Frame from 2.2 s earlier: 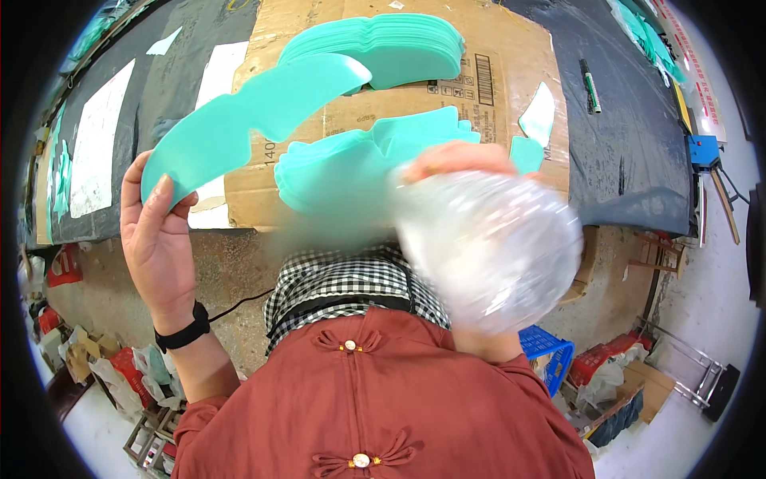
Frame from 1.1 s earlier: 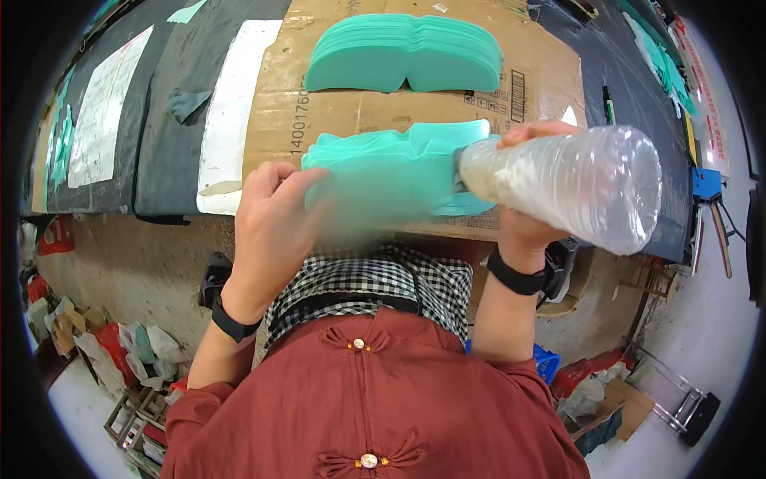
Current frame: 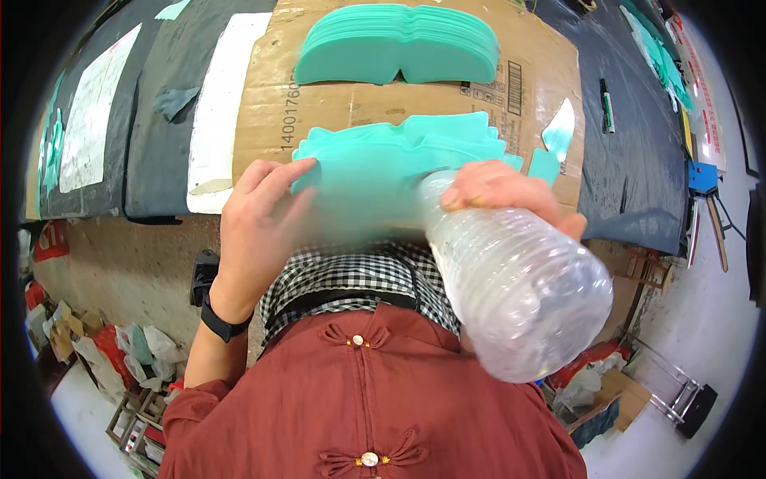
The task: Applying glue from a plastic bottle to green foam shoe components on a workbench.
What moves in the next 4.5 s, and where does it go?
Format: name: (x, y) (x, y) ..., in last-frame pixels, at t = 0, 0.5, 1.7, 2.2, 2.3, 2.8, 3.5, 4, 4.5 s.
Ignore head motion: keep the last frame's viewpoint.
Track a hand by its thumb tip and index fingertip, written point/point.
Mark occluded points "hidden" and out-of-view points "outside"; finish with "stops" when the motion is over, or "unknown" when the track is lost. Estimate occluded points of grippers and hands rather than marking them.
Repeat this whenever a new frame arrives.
clear plastic glue bottle: (505, 273) (436, 240) (259, 256) (543, 170) (446, 163) (529, 278) (593, 214) (596, 210) (549, 205)
green foam shoe piece: (389, 182) (342, 175) hidden (391, 179) (311, 166) (398, 176) (406, 177) (431, 173) (399, 169)
left hand: (304, 193)/(306, 163) (280, 194)/(279, 153) (225, 200)/(226, 163) (303, 194)/(301, 152) (309, 192)/(309, 152) (318, 179)/(321, 141) (327, 190)/(329, 153) (332, 192)/(338, 149) (308, 200)/(335, 188)
right hand: (583, 226)/(480, 198) (448, 153)/(379, 139) (275, 133)/(238, 166) (558, 173)/(519, 106) (454, 132)/(442, 92) (595, 237)/(513, 179) (598, 197)/(585, 148) (630, 218)/(620, 183) (561, 178)/(521, 130)

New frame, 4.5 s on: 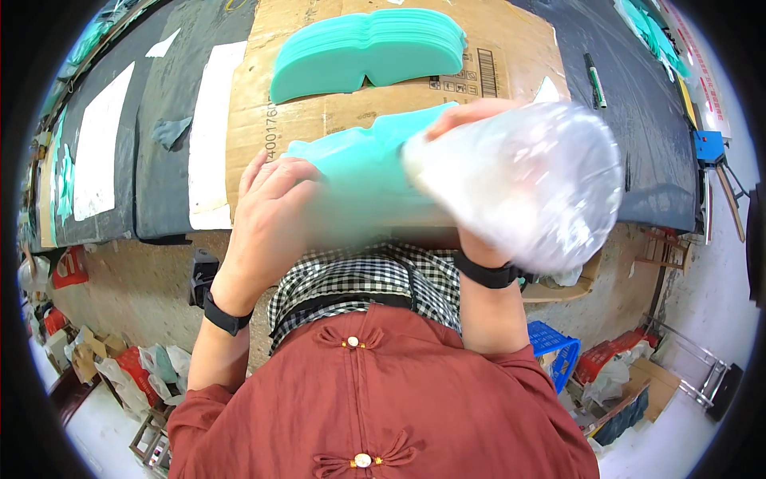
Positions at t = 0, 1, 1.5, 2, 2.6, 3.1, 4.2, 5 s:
clear plastic glue bottle: (517, 182) (449, 165) (338, 129) (366, 257) (544, 155) (294, 184) (560, 190) (238, 179)
green foam shoe piece: (377, 170) (354, 178) (319, 186) (329, 177) (377, 175) hidden (386, 165) (386, 165)
left hand: (294, 209)/(317, 194) (272, 214)/(293, 197) (230, 231)/(236, 213) (254, 221)/(267, 202) (268, 215)/(288, 194) (234, 228)/(237, 205) (240, 123)/(241, 106) (254, 87)/(260, 74)
right hand: (522, 150)/(479, 110) (449, 143)/(402, 111) (322, 152)/(304, 108) (363, 153)/(316, 175) (580, 139)/(529, 101) (256, 150)/(242, 122) (550, 183)/(517, 142) (197, 138)/(226, 161)

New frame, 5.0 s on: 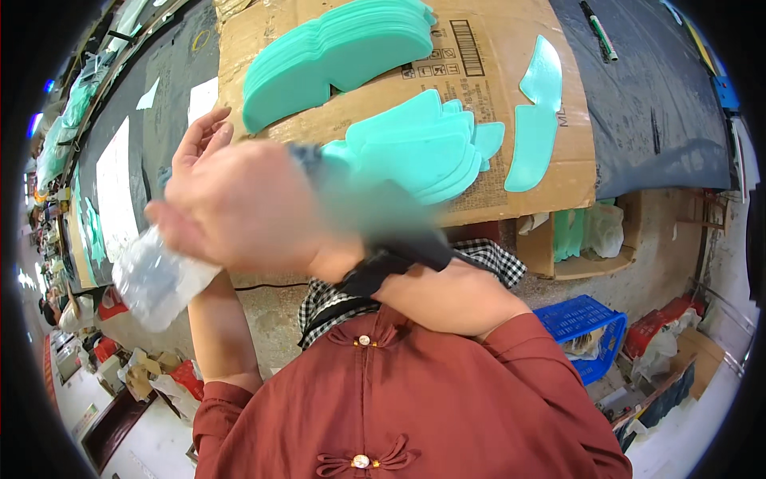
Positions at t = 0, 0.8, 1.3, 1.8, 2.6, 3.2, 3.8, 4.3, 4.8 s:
clear plastic glue bottle: (209, 234) (224, 200) (544, 141) (580, 139) (511, 156) (536, 194) (271, 307) (264, 339) (227, 285)
green foam shoe piece: (329, 72) (329, 72) (319, 77) (245, 117) (370, 184) (370, 185) (360, 177) (350, 169) (358, 178)
left hand: (223, 128)/(229, 111) (253, 101)/(235, 79) (257, 102)/(238, 84) (171, 191)/(162, 165) (278, 224)/(272, 196) (259, 221)/(264, 206) (225, 218)/(249, 199) (222, 221)/(254, 201) (236, 224)/(252, 211)
right hand: (160, 214)/(199, 216) (247, 130)/(256, 141) (524, 119)/(491, 95) (574, 133)/(571, 102) (466, 133)/(439, 77) (500, 168)/(479, 113) (224, 232)/(228, 203) (243, 256)/(238, 264) (209, 190)/(211, 195)

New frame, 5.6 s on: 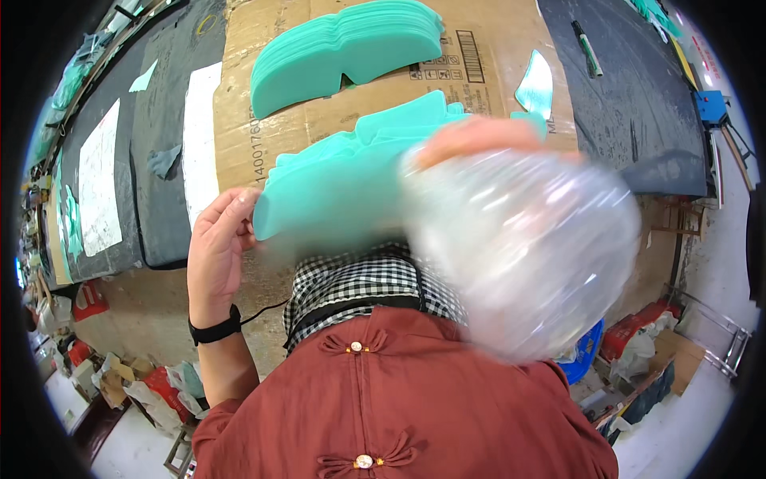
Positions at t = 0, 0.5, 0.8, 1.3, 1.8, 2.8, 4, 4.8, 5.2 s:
clear plastic glue bottle: (515, 243) (528, 142) (537, 189) (488, 182) (285, 308) (575, 168) (419, 177) (276, 208) (239, 215)
green foam shoe piece: (359, 189) (363, 195) (355, 202) (360, 193) (417, 176) (340, 166) (294, 206) hidden hidden
left hand: (237, 196)/(255, 199) (237, 193)/(260, 193) (244, 191)/(265, 188) (237, 189)/(261, 187) (236, 185)/(259, 187) (288, 233)/(299, 215) (278, 238)/(289, 216) (236, 251)/(241, 202) (246, 247)/(242, 196)
right hand: (526, 157)/(441, 146) (507, 135)/(540, 96) (517, 172)/(479, 105) (498, 140)/(469, 114) (283, 261)/(274, 238) (637, 164)/(589, 96) (462, 105)/(371, 109) (241, 141)/(233, 174) (214, 125)/(195, 183)

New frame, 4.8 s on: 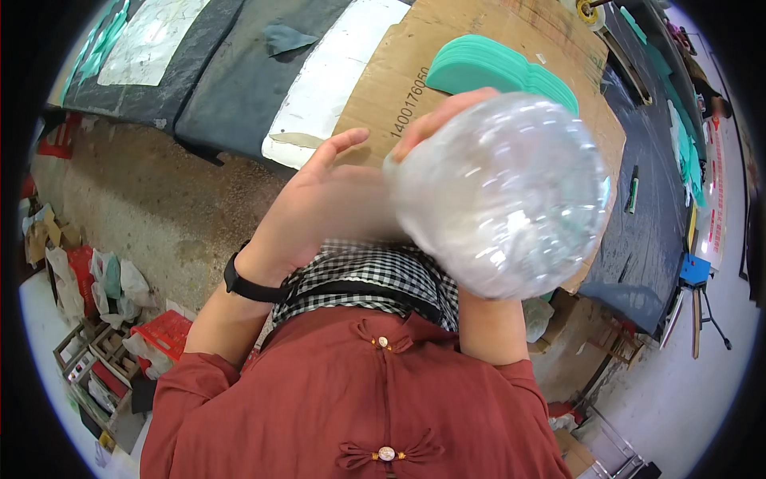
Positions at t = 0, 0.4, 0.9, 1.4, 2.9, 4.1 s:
clear plastic glue bottle: (497, 194) (513, 188) (576, 198) (472, 179) (575, 267) (490, 285)
green foam shoe piece: hidden hidden (443, 186) hidden (530, 218) (535, 200)
left hand: (357, 185)/(362, 138) (355, 186)/(365, 133) (366, 186)/(392, 152) (362, 187)/(393, 150) (367, 171)/(374, 149) (351, 107)/(356, 87)
right hand: (527, 132)/(453, 127) (560, 122)/(473, 118) (571, 197)/(553, 129) (491, 155)/(548, 116) (599, 239)/(572, 191) (544, 235)/(524, 219)

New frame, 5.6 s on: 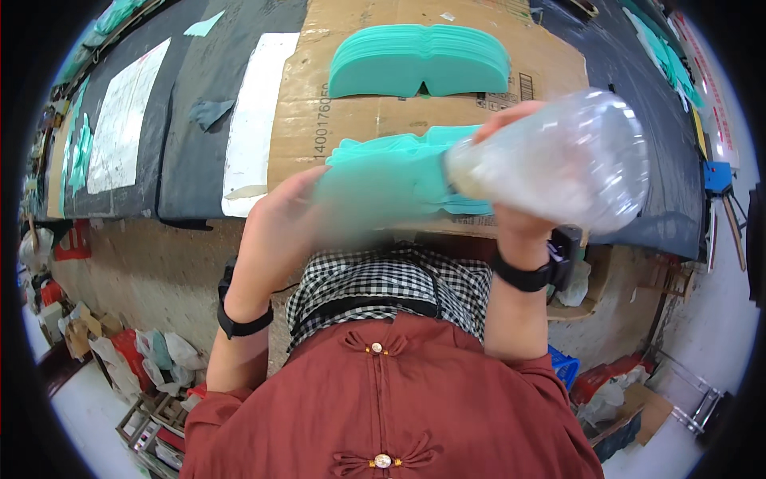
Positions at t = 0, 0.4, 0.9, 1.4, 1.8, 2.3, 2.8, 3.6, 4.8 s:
clear plastic glue bottle: (551, 164) (563, 138) (439, 144) (407, 148) (490, 202) (543, 203) (579, 168) (371, 225) (602, 208)
green foam shoe piece: (407, 183) (405, 180) (342, 201) (331, 196) (377, 189) (405, 183) (414, 178) hidden (431, 174)
left hand: (331, 200)/(328, 171) (307, 193)/(313, 167) (270, 172)/(306, 159) (267, 174)/(301, 159) (256, 168)/(302, 159) (260, 172)/(306, 161) (256, 170)/(295, 155) (258, 171)/(298, 162) (339, 228)/(355, 218)
right hand: (506, 140)/(510, 121) (564, 143)/(520, 103) (445, 131)/(388, 103) (387, 127)/(358, 97) (527, 134)/(420, 161) (557, 181)/(500, 149) (576, 162)/(549, 127) (376, 116)/(323, 127) (643, 207)/(632, 173)

